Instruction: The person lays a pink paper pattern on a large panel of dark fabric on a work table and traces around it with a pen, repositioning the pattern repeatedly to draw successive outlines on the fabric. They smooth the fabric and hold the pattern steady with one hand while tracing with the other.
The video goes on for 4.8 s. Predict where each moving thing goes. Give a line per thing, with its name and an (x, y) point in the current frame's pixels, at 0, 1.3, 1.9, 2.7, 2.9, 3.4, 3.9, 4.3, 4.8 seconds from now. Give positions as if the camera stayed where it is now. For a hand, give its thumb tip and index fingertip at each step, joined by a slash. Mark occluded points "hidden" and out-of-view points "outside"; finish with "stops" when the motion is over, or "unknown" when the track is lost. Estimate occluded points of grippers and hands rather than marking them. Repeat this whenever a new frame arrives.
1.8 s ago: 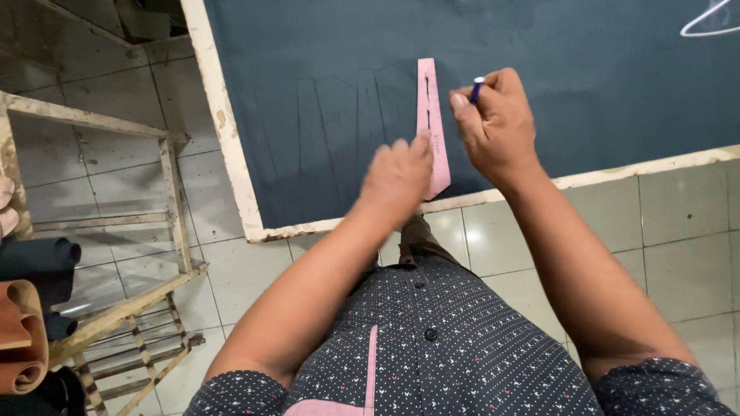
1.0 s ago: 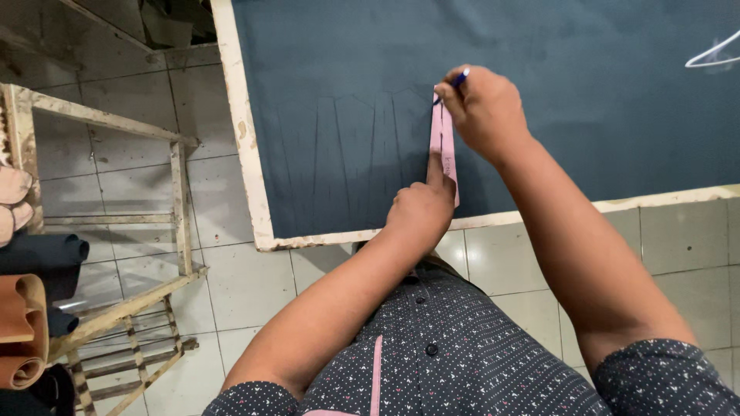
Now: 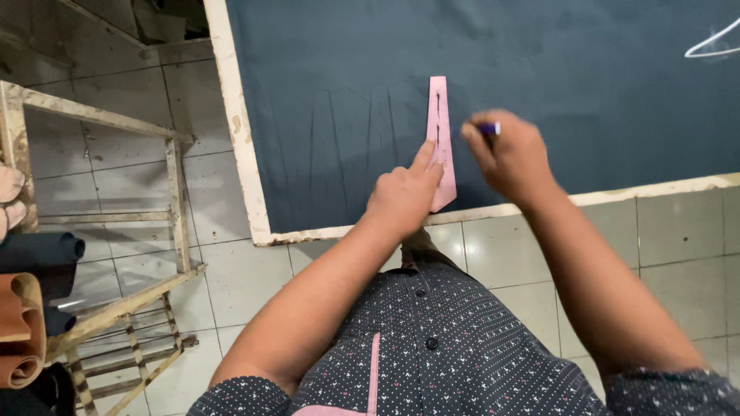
pink paper pattern: (439, 144) (439, 146) (437, 146) (439, 147) (438, 147) (439, 148) (439, 137) (478, 134) (466, 135)
blue pen: (486, 128) (452, 227) (458, 194) (461, 150) (471, 110) (476, 109) (468, 135) (514, 121) (501, 125)
left hand: (430, 187)/(434, 171) (422, 189)/(427, 161) (423, 189)/(426, 162) (424, 191)/(426, 162) (424, 191)/(427, 162) (424, 190)/(427, 161) (423, 191)/(424, 133) (428, 177)/(431, 134) (455, 171)/(456, 119)
right hand: (463, 127)/(471, 124) (443, 230)/(445, 219) (448, 197)/(453, 188) (451, 149)/(456, 142) (460, 113)/(464, 104) (463, 107)/(468, 107) (449, 141)/(449, 140) (483, 131)/(497, 115) (469, 137)/(482, 126)

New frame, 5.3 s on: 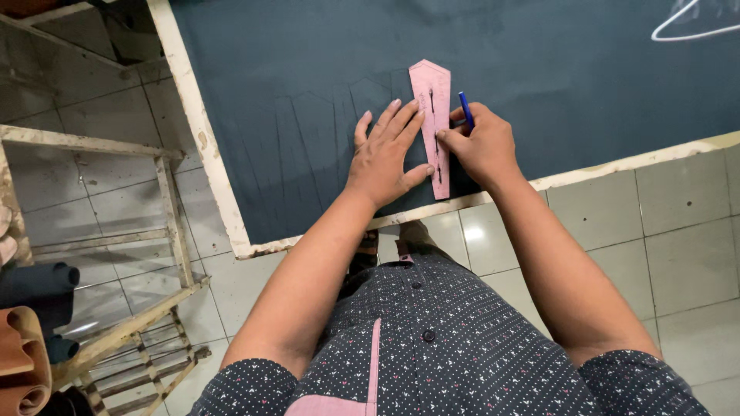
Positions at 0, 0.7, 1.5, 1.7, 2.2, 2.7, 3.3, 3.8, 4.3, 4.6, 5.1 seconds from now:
blue pen: (467, 113) (466, 112) (462, 115) (465, 101) (439, 118) (426, 53) (455, 48) (479, 104) (481, 209) (480, 210) (458, 204)
left hand: (432, 171)/(421, 113) (431, 170)/(421, 111) (433, 179)/(434, 130) (431, 178)/(433, 130) (443, 171)/(435, 142) (437, 172)/(438, 149) (433, 170)/(439, 149) (432, 173)/(439, 148) (431, 181)/(436, 149) (432, 181)/(439, 132) (413, 147)/(434, 137)
right hand: (436, 128)/(451, 117) (436, 128)/(451, 122) (437, 129)/(452, 124) (449, 104)/(453, 104) (427, 121)/(436, 122) (404, 48)/(412, 46) (434, 41)/(442, 38) (465, 102)/(471, 100) (472, 209)/(474, 203) (469, 211)/(472, 205) (446, 203)/(451, 193)

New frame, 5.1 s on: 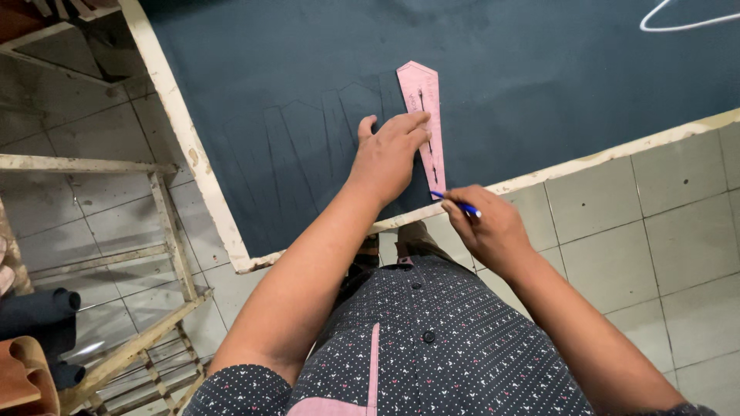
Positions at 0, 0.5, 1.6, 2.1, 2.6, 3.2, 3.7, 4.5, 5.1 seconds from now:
pink paper pattern: (427, 127) (427, 127) (426, 129) (427, 127) (426, 127) (427, 129) (435, 124) (457, 121) (455, 120)
blue pen: (456, 203) (469, 169) (456, 164) (449, 107) (452, 115) (460, 75) (450, 41) (498, 142) (490, 142)
left hand: (406, 148)/(427, 137) (428, 166)/(425, 140) (427, 167)/(417, 139) (431, 170)/(430, 155) (444, 184)/(426, 143) (436, 188)/(435, 157) (430, 192)/(419, 145) (433, 168)/(433, 131) (444, 164)/(441, 125)
right hand: (444, 203)/(448, 194) (460, 168)/(462, 163) (445, 160)/(449, 151) (442, 110)/(445, 99) (440, 118)/(445, 113) (439, 80)/(437, 75) (430, 56)/(430, 54) (477, 154)/(486, 153) (474, 153)/(482, 153)

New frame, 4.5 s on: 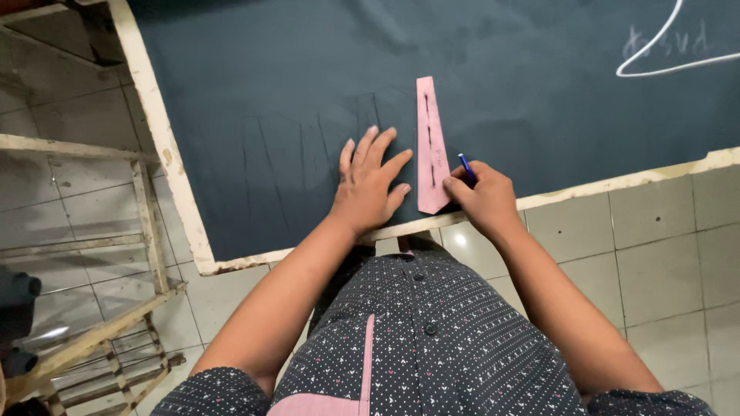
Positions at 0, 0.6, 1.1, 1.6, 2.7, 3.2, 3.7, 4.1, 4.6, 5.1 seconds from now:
blue pen: (468, 171) (460, 170) (460, 172) (459, 171) (443, 144) (430, 129) (435, 66) (456, 74) (481, 205) (455, 234)
left hand: (404, 189)/(407, 155) (414, 187)/(414, 150) (412, 188)/(415, 153) (415, 195)/(418, 157) (433, 199)/(419, 162) (430, 196)/(422, 179) (424, 201)/(421, 185) (425, 200)/(422, 185) (417, 205)/(423, 162) (416, 202)/(420, 167)
right hand: (448, 180)/(457, 179) (444, 180)/(452, 179) (444, 182)/(454, 181) (443, 183)/(453, 182) (431, 146)/(437, 143) (412, 131)/(422, 127) (412, 55)/(421, 55) (437, 71)/(446, 71) (470, 205)/(475, 199) (446, 236)/(449, 226)

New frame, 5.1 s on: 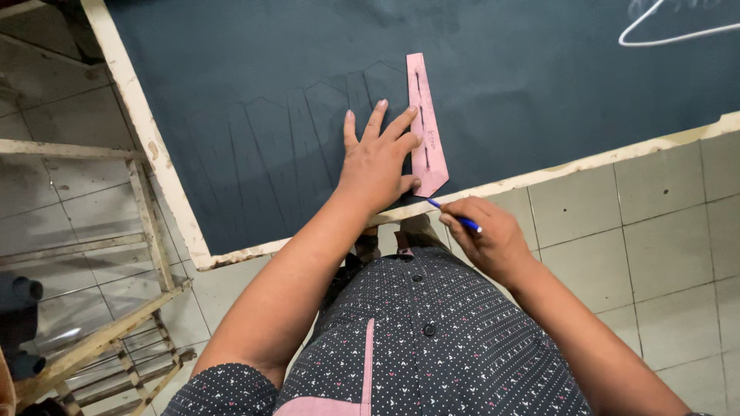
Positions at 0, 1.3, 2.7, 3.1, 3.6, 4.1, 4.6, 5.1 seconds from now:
pink paper pattern: (424, 127) (424, 128) (424, 129) (423, 130) (479, 145) (455, 112) stops
blue pen: (454, 215) (450, 148) (470, 80) (457, 123) (528, 117) (487, 90) stops
left hand: (413, 184)/(416, 147) (414, 173)/(414, 145) (414, 172)/(415, 134) (414, 172)/(415, 125) (413, 170)/(404, 116) (415, 169)/(405, 116) (445, 144)/(436, 95) (445, 145)/(436, 95)
right hand: (445, 217)/(448, 207) (437, 152)/(444, 145) (452, 87)/(453, 88) (434, 134)/(439, 133) (501, 129)/(492, 129) (462, 112)/(468, 99) (456, 115)/(467, 100) (455, 116)/(467, 100)

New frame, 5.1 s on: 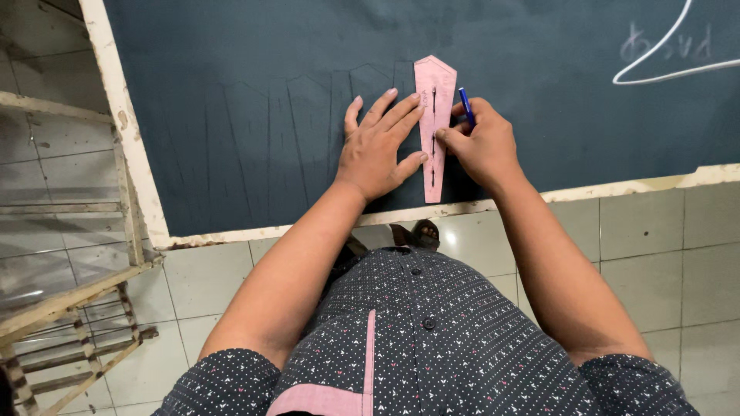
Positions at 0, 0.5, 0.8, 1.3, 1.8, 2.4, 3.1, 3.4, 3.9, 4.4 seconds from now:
blue pen: (467, 109) (469, 110) (469, 113) (465, 112) (467, 113) (465, 112) (433, 120) (435, 53) (461, 39) (484, 81)
left hand: (424, 157)/(421, 106) (421, 152)/(423, 105) (425, 168)/(421, 109) (426, 169)/(420, 110) (425, 170)/(421, 112) (426, 171)/(430, 132) (439, 174)/(431, 158) (436, 174)/(436, 156) (434, 174)/(436, 154) (425, 173)/(437, 151)
right hand: (438, 129)/(452, 116) (440, 129)/(453, 115) (438, 131)/(456, 106) (439, 130)/(452, 102) (439, 133)/(454, 105) (442, 126)/(452, 106) (419, 121)/(433, 121) (411, 50)/(421, 50) (438, 30)/(446, 29) (470, 81)/(477, 78)

